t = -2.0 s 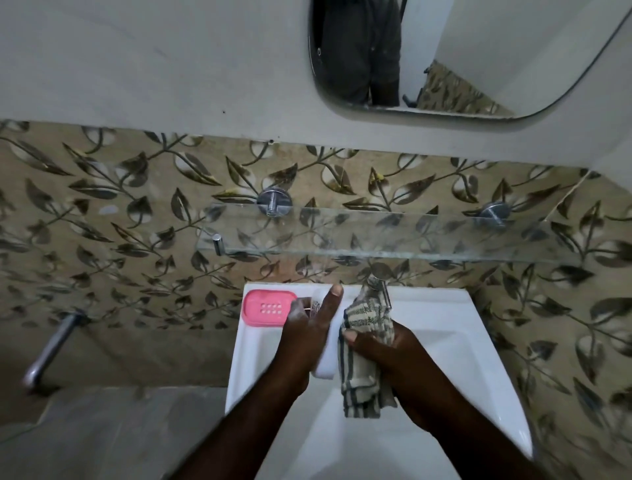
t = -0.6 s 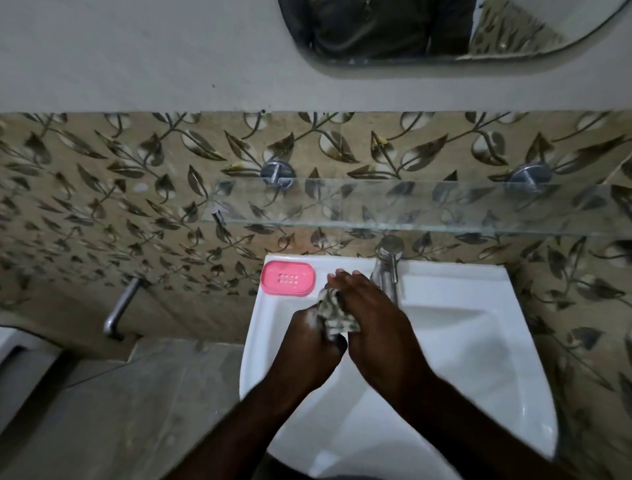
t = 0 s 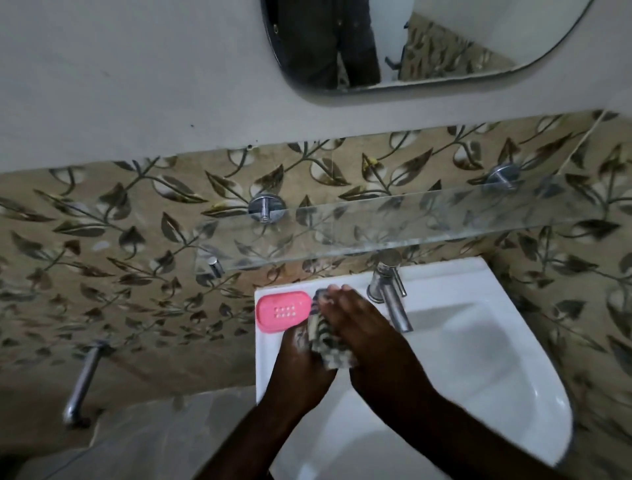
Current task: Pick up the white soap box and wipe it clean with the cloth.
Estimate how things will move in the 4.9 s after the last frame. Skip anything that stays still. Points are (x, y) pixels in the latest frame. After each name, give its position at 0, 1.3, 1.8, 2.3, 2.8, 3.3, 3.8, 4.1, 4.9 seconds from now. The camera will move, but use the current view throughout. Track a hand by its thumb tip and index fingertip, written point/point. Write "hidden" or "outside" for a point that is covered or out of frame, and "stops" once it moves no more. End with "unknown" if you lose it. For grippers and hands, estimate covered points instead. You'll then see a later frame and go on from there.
white soap box: (318, 327) (323, 320) (334, 338) (332, 335) (327, 339) (322, 343) (330, 328) (330, 339) (321, 331)
checked cloth: (328, 335) (362, 345) (379, 329) (347, 311) (320, 330) (327, 323) (381, 323) (349, 314) (333, 320)
left hand: (338, 337)/(344, 316) (349, 340)/(342, 325) (357, 371)/(358, 334) (352, 343)/(354, 319) (354, 322)/(349, 306) (344, 344)/(352, 331) (351, 362)/(346, 325) (357, 341)/(359, 321) (346, 338)/(358, 324)
right hand: (354, 342)/(321, 302) (351, 331)/(335, 316) (375, 323)/(341, 296) (382, 321)/(350, 288) (340, 325)/(327, 283) (360, 330)/(327, 294) (355, 307)/(339, 279) (370, 320)/(326, 292) (360, 330)/(328, 289)

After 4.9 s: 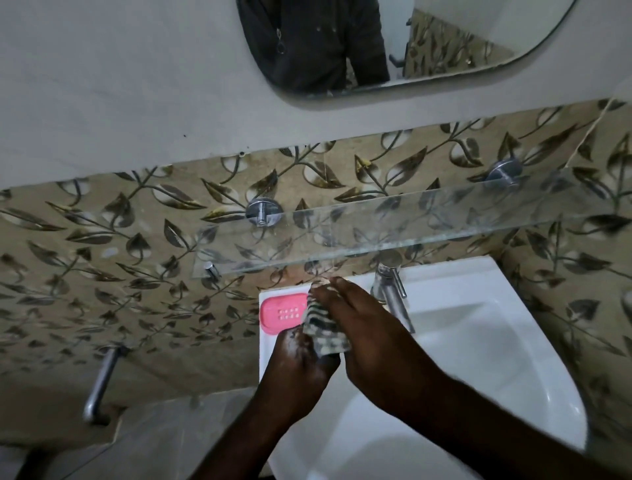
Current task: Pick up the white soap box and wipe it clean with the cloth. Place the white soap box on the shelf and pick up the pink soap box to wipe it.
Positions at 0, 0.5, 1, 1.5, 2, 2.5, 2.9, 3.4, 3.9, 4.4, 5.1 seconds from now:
white soap box: (316, 332) (310, 327) (314, 327) (288, 327) (325, 353) (348, 341) (375, 248) (426, 201) (405, 206) stops
pink slotted soap box: (284, 314) (284, 314) (284, 314) (284, 314) (284, 314) (284, 314) (284, 314) (284, 314) (284, 314) (290, 307) (316, 324)
checked cloth: (323, 322) (358, 368) (350, 384) (356, 375) (320, 319) (343, 288) (394, 356) (418, 343) (377, 343) (329, 326) (354, 317)
left hand: (338, 340)/(349, 326) (323, 328)/(314, 299) (321, 316)/(305, 300) (278, 296)/(290, 301) (302, 289)/(337, 293) (328, 278)/(363, 283) (400, 234)/(378, 220) (458, 211)/(424, 170) (339, 278)/(336, 308) (266, 311)/(255, 316) (287, 337)/(284, 353)
right hand: (349, 332)/(320, 291) (342, 347)/(318, 327) (343, 358)/(324, 332) (351, 362)/(333, 345) (325, 339)/(315, 299) (343, 307)/(338, 263) (395, 294)/(375, 285) (424, 309)/(406, 302) (370, 328)/(363, 314) (325, 313)/(320, 316) (345, 304)/(336, 304)

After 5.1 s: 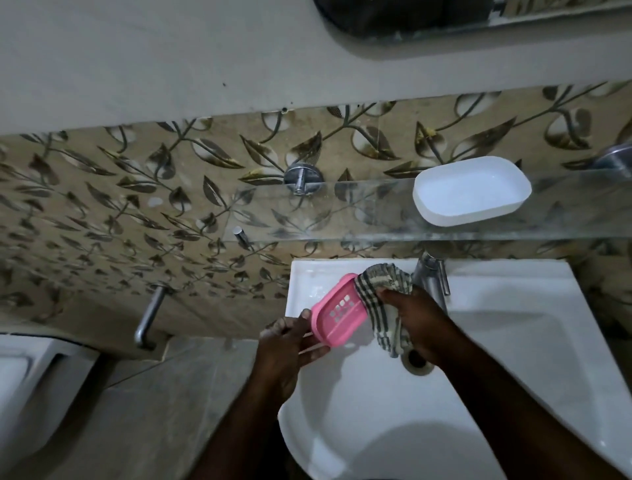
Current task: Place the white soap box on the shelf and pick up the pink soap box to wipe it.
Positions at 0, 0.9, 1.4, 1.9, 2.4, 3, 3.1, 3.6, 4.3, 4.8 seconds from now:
pink slotted soap box: (340, 311) (358, 372) (356, 334) (352, 323) (355, 298) (344, 299) (344, 322) (343, 286) (340, 306) (324, 305)
checked cloth: (384, 305) (441, 343) (364, 336) (345, 319) (339, 343) (331, 350) (331, 305) (343, 352) (358, 356) (358, 332)
left hand: (311, 313)/(305, 328) (331, 339)/(381, 331) (337, 302)/(386, 317) (331, 292)/(378, 295) (333, 277)/(388, 290) (319, 279)/(370, 290) (326, 279)/(368, 287) (320, 252)/(360, 262) (316, 272)/(357, 279) (297, 269)/(341, 279)
right hand: (377, 290)/(367, 288) (424, 315)/(414, 310) (349, 347)/(346, 340) (336, 320)/(335, 302) (354, 353)/(330, 326) (339, 351)/(324, 340) (344, 313)/(325, 296) (354, 351)/(336, 343) (374, 355)/(345, 343) (383, 336)/(349, 331)

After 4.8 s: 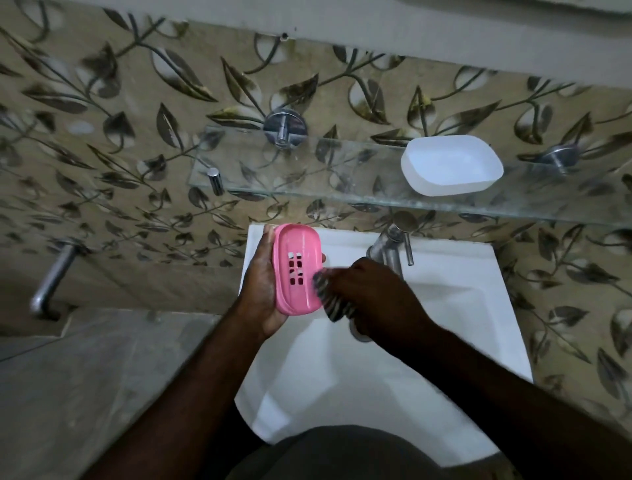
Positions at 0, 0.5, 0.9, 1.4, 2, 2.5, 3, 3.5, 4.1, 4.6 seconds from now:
pink slotted soap box: (298, 269) (300, 272) (307, 281) (324, 295) (302, 276) (307, 280) (322, 284) (310, 275) (325, 284) (337, 301)
checked cloth: (334, 296) (372, 312) (323, 290) (330, 271) (323, 308) (325, 289) (328, 258) (374, 281) (342, 262) (347, 267)
left hand: (273, 228)/(317, 244) (271, 236)/(319, 248) (289, 238)/(323, 258) (300, 252)/(342, 257) (269, 240)/(312, 241) (284, 241)/(325, 250) (299, 234)/(341, 239) (282, 230)/(334, 249) (314, 234)/(347, 246) (331, 249)/(357, 264)
right hand: (359, 301)/(325, 295) (363, 288)/(357, 272) (335, 302)/(322, 283) (336, 275)/(334, 274) (329, 302)/(315, 295) (331, 294)/(320, 276) (326, 262)/(322, 246) (367, 244)/(350, 251) (335, 255)/(333, 257) (332, 266)/(349, 284)

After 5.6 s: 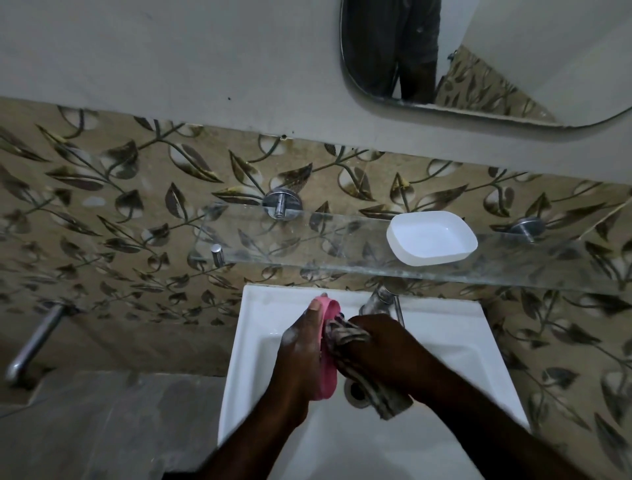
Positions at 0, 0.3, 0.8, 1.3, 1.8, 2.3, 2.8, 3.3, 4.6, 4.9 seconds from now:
pink slotted soap box: (327, 348) (315, 322) (326, 340) (319, 362) (312, 345) (308, 352) (304, 321) (299, 335) (299, 338) (292, 338)
checked cloth: (357, 356) (397, 343) (366, 345) (317, 334) (333, 334) (325, 335) (323, 385) (324, 383) (325, 362) (305, 374)
left hand: (319, 299)/(342, 313) (309, 292)/(344, 298) (307, 295)/(347, 303) (309, 306)/(338, 314) (313, 292)/(340, 305) (302, 293)/(337, 308) (281, 287)/(312, 301) (275, 291)/(315, 314) (299, 327)/(310, 301) (284, 321)/(301, 302)
right hand: (339, 336)/(350, 352) (398, 314)/(368, 315) (356, 321)/(357, 318) (323, 345)/(307, 324) (319, 309)/(322, 320) (314, 305)/(315, 320) (312, 375)/(299, 370) (319, 392)/(306, 364) (317, 364)/(308, 346) (298, 384)/(289, 351)

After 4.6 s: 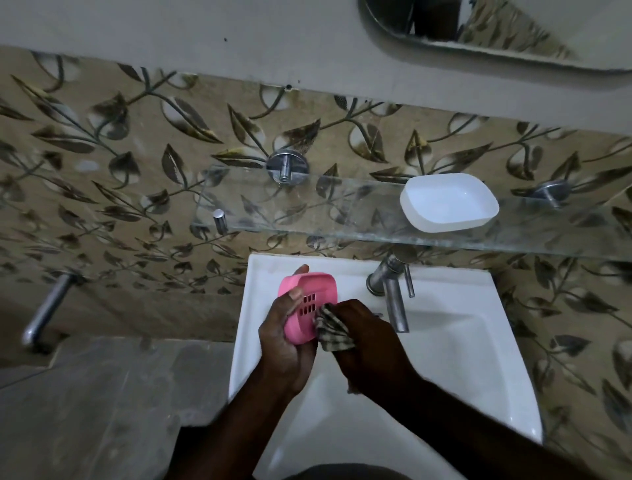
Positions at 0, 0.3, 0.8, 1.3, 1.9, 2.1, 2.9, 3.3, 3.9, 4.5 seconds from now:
pink slotted soap box: (307, 306) (300, 305) (301, 317) (306, 312) (304, 303) (306, 300) (313, 311) (308, 309) (322, 298) (296, 302)
checked cloth: (334, 330) (314, 341) (327, 337) (380, 312) (297, 328) (303, 317) (312, 322) (343, 335) (315, 337) (327, 319)
left hand: (308, 294)/(317, 268) (292, 289)/(308, 270) (298, 299)/(311, 284) (266, 282)/(326, 279) (282, 279)/(339, 277) (279, 276)/(331, 273) (296, 287)/(351, 285) (282, 279)/(333, 272) (296, 277)/(337, 267) (272, 281)/(314, 259)
right hand: (326, 331)/(316, 314) (307, 351)/(297, 319) (334, 347)/(316, 326) (378, 288)/(368, 274) (304, 337)/(278, 310) (303, 324)/(285, 294) (311, 314)/(293, 298) (348, 339)/(324, 317) (318, 333)/(299, 312) (335, 321)/(319, 310)

